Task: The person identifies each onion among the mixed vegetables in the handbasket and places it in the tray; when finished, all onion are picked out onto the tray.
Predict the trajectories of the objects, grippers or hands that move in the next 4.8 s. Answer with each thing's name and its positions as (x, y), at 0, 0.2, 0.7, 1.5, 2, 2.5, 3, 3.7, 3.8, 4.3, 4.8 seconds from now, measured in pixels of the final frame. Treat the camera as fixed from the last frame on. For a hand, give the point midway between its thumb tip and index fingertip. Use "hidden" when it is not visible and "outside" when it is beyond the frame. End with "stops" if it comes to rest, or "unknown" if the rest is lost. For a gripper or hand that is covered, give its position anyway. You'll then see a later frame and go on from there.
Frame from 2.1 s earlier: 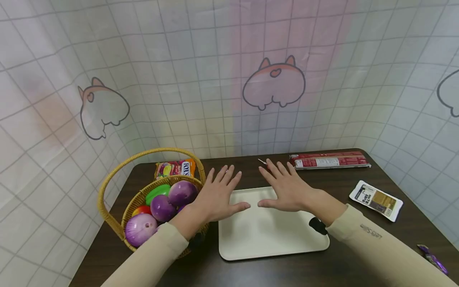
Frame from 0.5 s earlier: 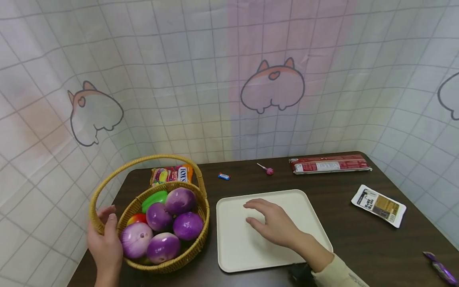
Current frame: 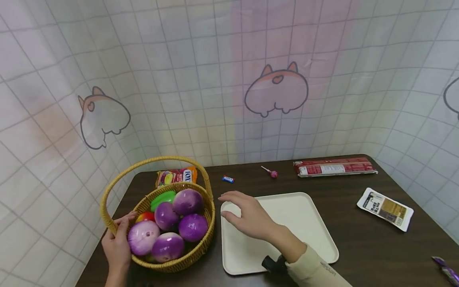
solid purple onion: (193, 228) (193, 228) (193, 228) (193, 227) (192, 227) (192, 226) (194, 221) (209, 205) (212, 203) (226, 190) (246, 183)
right hand: (219, 204) (211, 204) (199, 209) (193, 221) (192, 220) (192, 221) (193, 215) (207, 201) (210, 199) (225, 189) (244, 183)

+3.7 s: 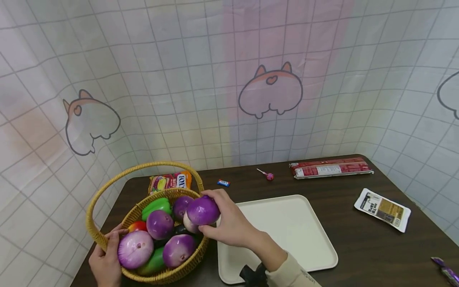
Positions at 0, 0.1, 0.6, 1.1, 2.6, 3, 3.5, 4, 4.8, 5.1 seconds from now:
solid purple onion: (203, 211) (205, 209) (220, 195) (241, 186) (247, 201) (244, 206) (238, 210) (233, 214) stops
right hand: (201, 207) (204, 205) (219, 194) (239, 186) (241, 198) (237, 202) (232, 206) (228, 210) (231, 212) (232, 212)

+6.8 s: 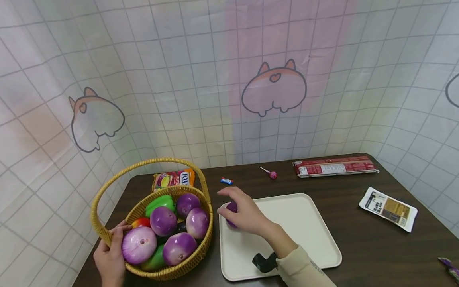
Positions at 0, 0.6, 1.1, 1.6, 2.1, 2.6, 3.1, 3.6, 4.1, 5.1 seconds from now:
purple and white onion: (180, 249) (180, 249) (180, 249) (175, 251) (176, 250) (176, 249) (183, 234) (188, 229) (205, 212) (240, 189)
right hand: (218, 200) (194, 220) (182, 239) (177, 243) (177, 241) (179, 240) (184, 227) (190, 223) (204, 208) (236, 188)

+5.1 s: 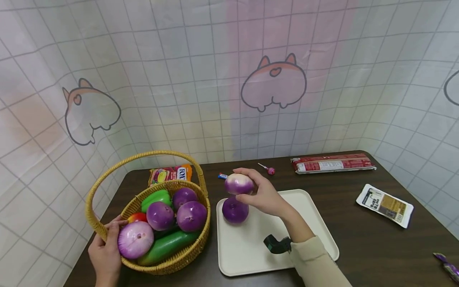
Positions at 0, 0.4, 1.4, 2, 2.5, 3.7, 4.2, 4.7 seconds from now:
purple and white onion: (239, 185) (251, 184) (265, 197) (267, 202) stops
right hand: (235, 183) (245, 183) (257, 193) (259, 198) (259, 201) (252, 182) (225, 192) (202, 204)

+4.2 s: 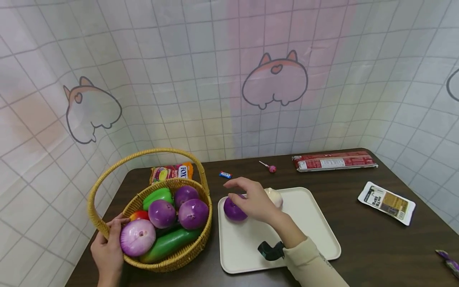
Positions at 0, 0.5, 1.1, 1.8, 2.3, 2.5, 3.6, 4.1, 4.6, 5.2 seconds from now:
purple and white onion: (194, 214) (194, 214) (194, 214) (191, 223) (191, 224) (191, 224) (192, 218) (208, 204) (249, 198) (285, 193)
right hand: (226, 190) (204, 202) (195, 209) (191, 213) (191, 216) (192, 216) (191, 215) (207, 202) (244, 197) (279, 188)

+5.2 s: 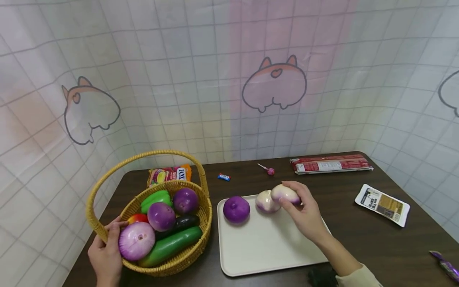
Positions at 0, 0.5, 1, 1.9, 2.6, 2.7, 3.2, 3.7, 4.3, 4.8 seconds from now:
purple and white onion: (285, 195) (303, 191) (302, 195) (298, 200) (303, 202) stops
right hand: (279, 190) (297, 183) (295, 188) (293, 194) (310, 203) (312, 205) (314, 206) (309, 188) (252, 192) (217, 204)

